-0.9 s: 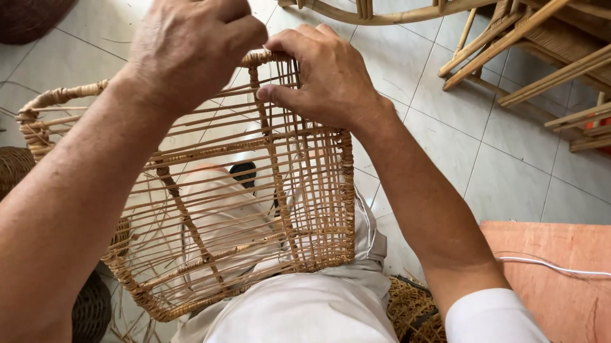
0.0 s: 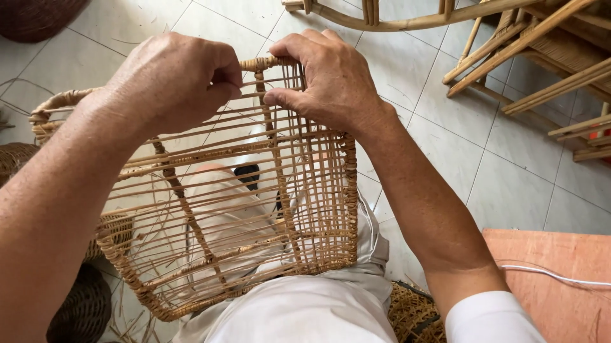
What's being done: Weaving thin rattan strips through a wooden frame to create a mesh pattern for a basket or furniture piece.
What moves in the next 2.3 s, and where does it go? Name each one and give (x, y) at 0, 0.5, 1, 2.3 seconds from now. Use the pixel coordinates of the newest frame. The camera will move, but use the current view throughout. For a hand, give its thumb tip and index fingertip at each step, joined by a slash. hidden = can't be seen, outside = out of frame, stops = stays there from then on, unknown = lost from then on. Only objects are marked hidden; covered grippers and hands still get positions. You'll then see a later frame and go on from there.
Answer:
left hand: (226, 87)/(228, 84) (228, 98)/(232, 80) (219, 88)/(216, 72) (242, 70)/(247, 60)
right hand: (268, 98)/(273, 58) (263, 100)/(272, 59) (264, 100)/(274, 60) (254, 109)/(276, 60)

